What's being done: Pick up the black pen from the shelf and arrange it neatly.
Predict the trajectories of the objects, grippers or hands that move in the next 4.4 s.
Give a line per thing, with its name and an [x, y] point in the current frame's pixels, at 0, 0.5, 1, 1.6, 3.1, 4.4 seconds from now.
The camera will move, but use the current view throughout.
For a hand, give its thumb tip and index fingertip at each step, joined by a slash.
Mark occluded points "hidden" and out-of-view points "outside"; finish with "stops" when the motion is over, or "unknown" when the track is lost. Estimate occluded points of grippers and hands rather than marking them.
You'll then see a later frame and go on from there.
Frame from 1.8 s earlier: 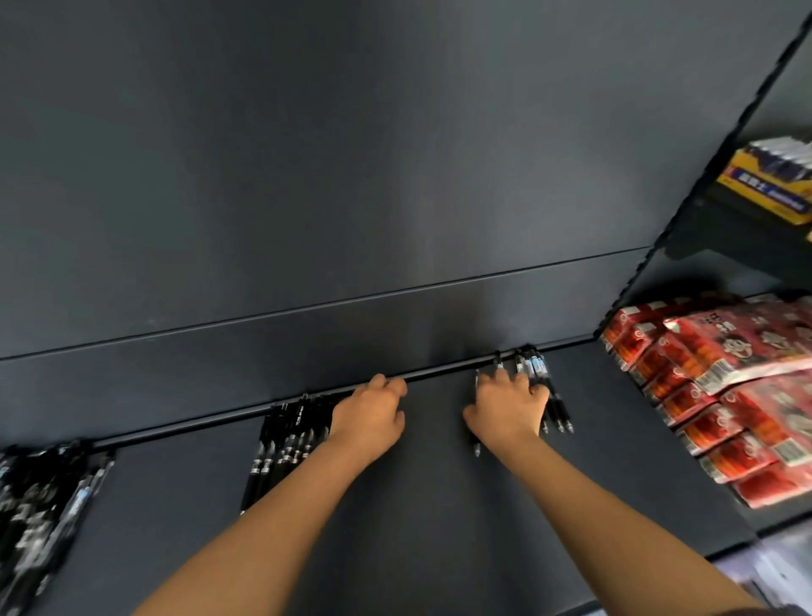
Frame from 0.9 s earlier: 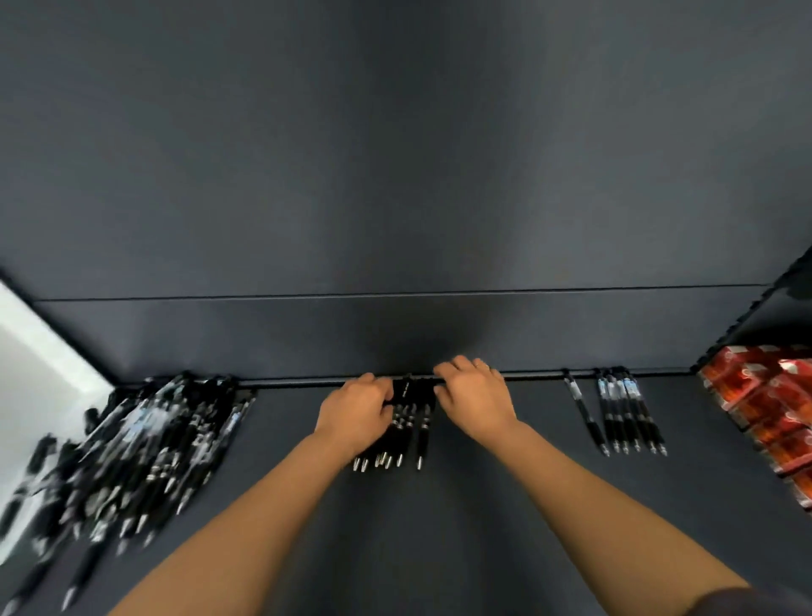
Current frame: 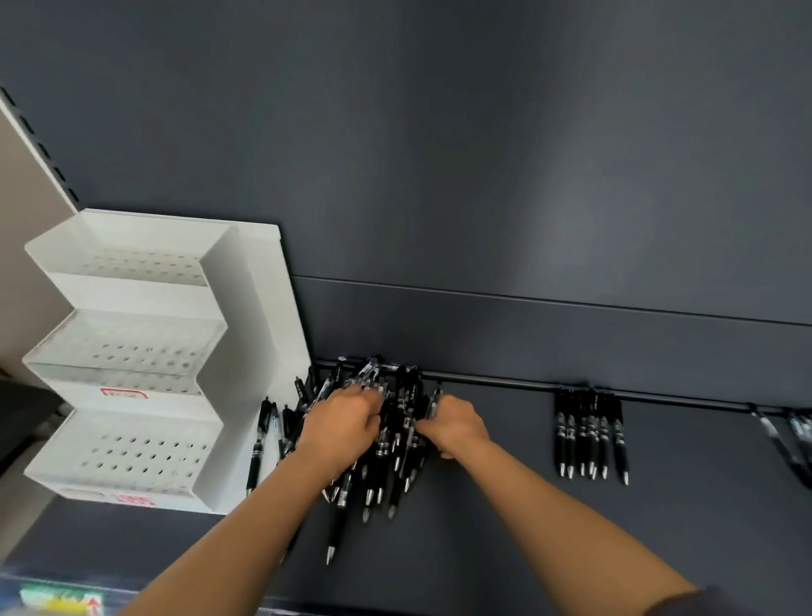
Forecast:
pair of clear pens with black grips: [424, 432] [441, 429] [459, 437] [486, 444] [731, 453] [780, 452]
black pen with silver band: hidden hidden [401, 451] [446, 425] [547, 440] [547, 440]
left hand: [374, 405]/[376, 405] [388, 409]/[390, 404] [415, 430]/[410, 420] [429, 440]/[426, 433] [653, 435]/[637, 422] [630, 421]/[620, 408]
right hand: [420, 424]/[429, 425] [439, 414]/[443, 416] [451, 427]/[461, 432] [481, 435]/[490, 443] [732, 444]/[741, 450] [691, 417]/[683, 403]

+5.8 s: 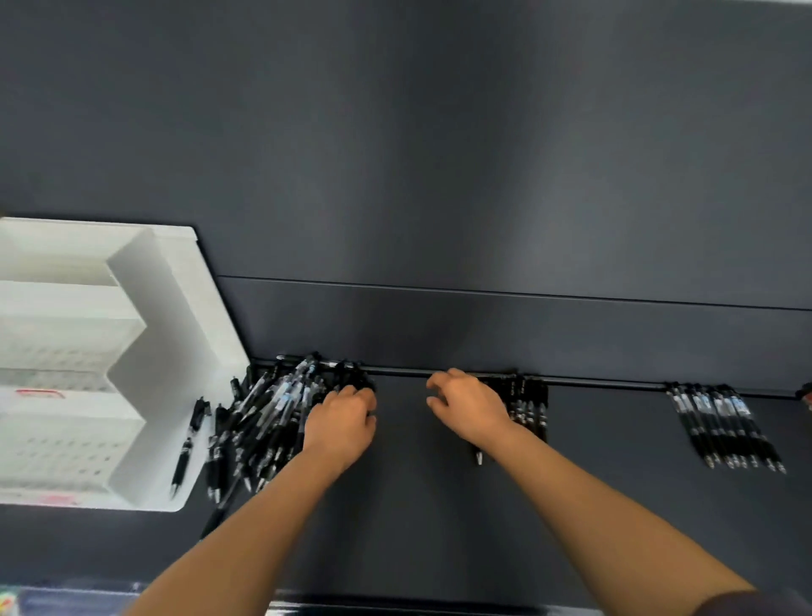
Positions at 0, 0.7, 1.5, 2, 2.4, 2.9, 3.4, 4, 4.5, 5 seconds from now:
clear pen with black grip: hidden [344, 452] [336, 487] [336, 486] [398, 469] [487, 443] [564, 434] [679, 429] [681, 407] [681, 427]
black pen with silver band: hidden hidden [345, 412] [354, 414] [372, 418] [436, 422] [497, 417] hidden hidden hidden
left hand: [370, 408]/[371, 399] [291, 409]/[299, 409] [329, 410]/[336, 404] [347, 428]/[343, 409] [358, 427]/[355, 416] [434, 427]/[424, 432] [494, 414]/[488, 410] [599, 408]/[590, 405] [605, 407]/[598, 403] [559, 391]/[554, 387]
right hand: [429, 394]/[428, 384] [357, 412]/[362, 421] [347, 437]/[352, 426] [357, 445]/[351, 447] [403, 444]/[402, 432] [491, 420]/[488, 402] [563, 407]/[561, 398] [690, 409]/[677, 393] [700, 427]/[675, 399] [597, 385]/[598, 375]

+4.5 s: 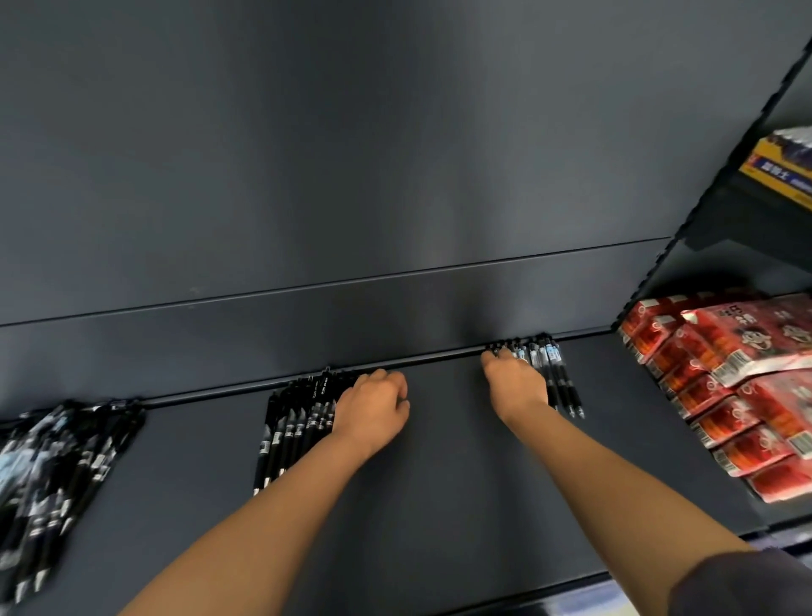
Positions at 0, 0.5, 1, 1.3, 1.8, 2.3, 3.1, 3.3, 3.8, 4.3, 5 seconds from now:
clear pen with black grip: [497, 368] [499, 389] [499, 389] [499, 389] hidden hidden hidden hidden hidden hidden hidden
pair of clear pens with black grips: hidden hidden hidden hidden outside outside [24, 442] [28, 445] [84, 472] [96, 469] [109, 472]
left hand: [405, 392]/[402, 388] [346, 389]/[347, 383] [123, 433]/[128, 426] [23, 458]/[40, 449] outside outside [22, 476]/[7, 474] [45, 474]/[28, 477] [57, 518]/[34, 490] [71, 507]/[45, 476] [59, 522]/[59, 498]
right hand: [511, 387]/[492, 361] [393, 371]/[401, 356] [177, 421]/[191, 404] [113, 442]/[128, 428] [31, 462]/[53, 437] [13, 447]/[31, 424] [50, 397]/[77, 378] [31, 437]/[28, 443] [93, 442]/[88, 452] [106, 440]/[99, 447] [114, 447]/[114, 450]

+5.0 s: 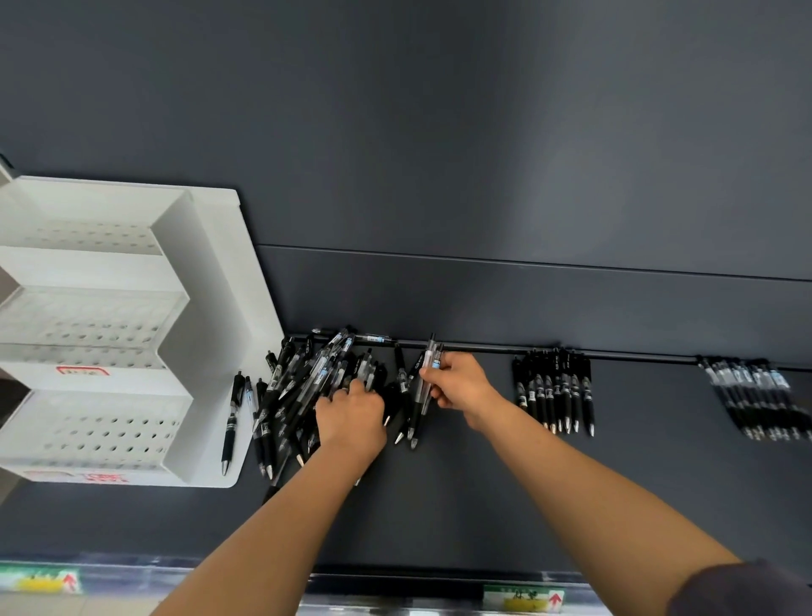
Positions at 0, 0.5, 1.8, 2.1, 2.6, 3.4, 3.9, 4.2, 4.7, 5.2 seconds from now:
pair of clear pens with black grips: [422, 390] [438, 389] [692, 403] [740, 398] [745, 401] stops
black pen with silver band: [368, 387] [378, 410] [547, 404] [541, 393] [541, 393] hidden hidden hidden hidden hidden
black pen with silver band: hidden [421, 403] [421, 403] [421, 403] [421, 403] [421, 403] [421, 403] [427, 401] [445, 403] [497, 396]
left hand: [377, 420]/[365, 402] [387, 391]/[373, 389] [615, 383]/[606, 367] [657, 389]/[650, 375] [677, 392]/[668, 380] [621, 367]/[613, 359] [440, 371]/[437, 364] [373, 371]/[373, 367] [370, 384]/[372, 377] [391, 391]/[391, 381]
right hand: [421, 371]/[423, 373] [438, 367]/[440, 372] [691, 377]/[711, 386] [748, 375]/[745, 380] [754, 374]/[755, 379] [652, 353]/[645, 345] [485, 359]/[485, 355] [442, 384]/[438, 382] [446, 398]/[442, 393] [504, 390]/[492, 364]

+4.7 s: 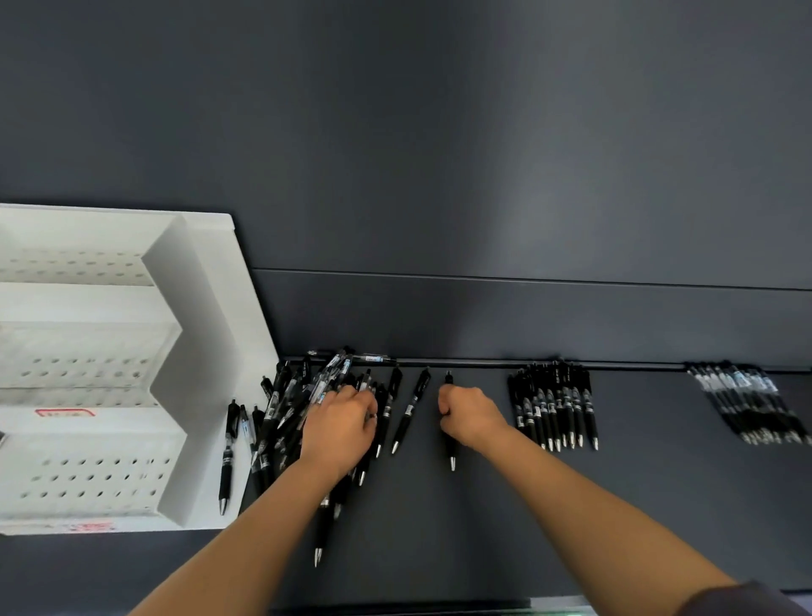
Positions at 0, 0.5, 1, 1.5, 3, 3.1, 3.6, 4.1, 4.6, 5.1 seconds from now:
black pen with silver band: [450, 423] [502, 413] [507, 408] [507, 408] hidden hidden hidden hidden hidden hidden
black pen with silver band: [410, 410] [410, 410] [419, 412] [423, 412] [569, 404] [566, 406] hidden hidden hidden hidden
black pen with silver band: [387, 410] [387, 410] [387, 410] [394, 394] [536, 412] [533, 417] [506, 411] stops
left hand: [374, 408]/[375, 400] [395, 414]/[394, 403] [368, 411]/[368, 403] [397, 421]/[377, 406] [542, 398]/[526, 394] [527, 394]/[511, 387] [389, 400]/[377, 393] [360, 427]/[355, 400] [370, 425]/[356, 412] [355, 401]/[341, 407]
right hand: [451, 418]/[446, 413] [508, 407]/[495, 380] [436, 395]/[438, 396] [422, 417]/[428, 426] [575, 386]/[570, 384] [561, 380]/[557, 375] [441, 391]/[437, 384] [381, 421]/[369, 419] [397, 416]/[391, 420] [381, 405]/[396, 408]

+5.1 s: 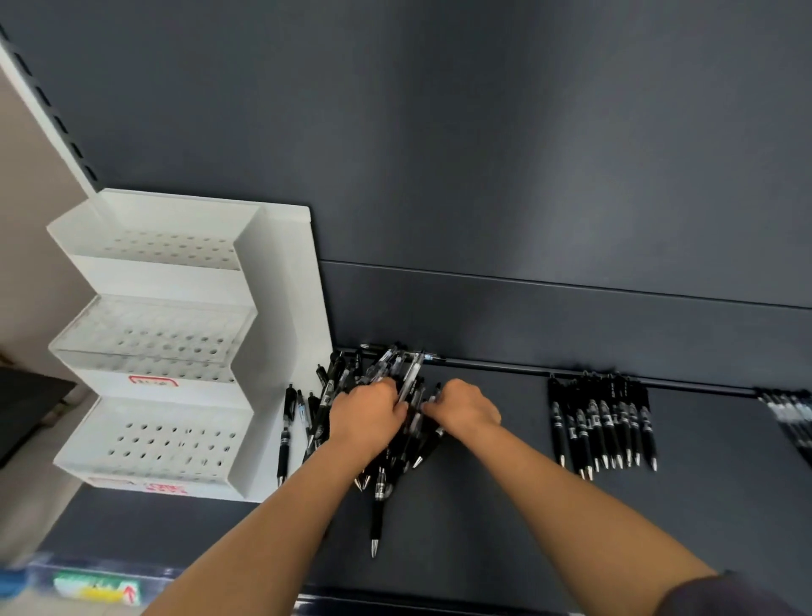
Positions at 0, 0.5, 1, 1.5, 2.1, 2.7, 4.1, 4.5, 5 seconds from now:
clear pen with black grip: [407, 382] [402, 384] [430, 361] [652, 394] [795, 440] [781, 425] [791, 434] stops
clear pen with black grip: [419, 425] [413, 428] [453, 394] [729, 437] outside outside outside stops
black pen with silver band: [431, 439] [431, 439] [431, 439] [431, 439] [431, 439] hidden hidden [436, 432] [467, 440]
left hand: [403, 396]/[388, 401] [395, 399]/[382, 404] [429, 379]/[419, 380] [655, 416]/[644, 418] [811, 442]/[799, 441] [791, 425]/[787, 414] [486, 399]/[477, 397] [406, 414]/[405, 411] [416, 439]/[405, 422]
right hand: [425, 402]/[438, 406] [424, 396]/[432, 404] [451, 370]/[457, 377] [694, 398]/[692, 400] outside outside [530, 392]/[524, 385] [451, 418]/[442, 398] [467, 439]/[461, 434]

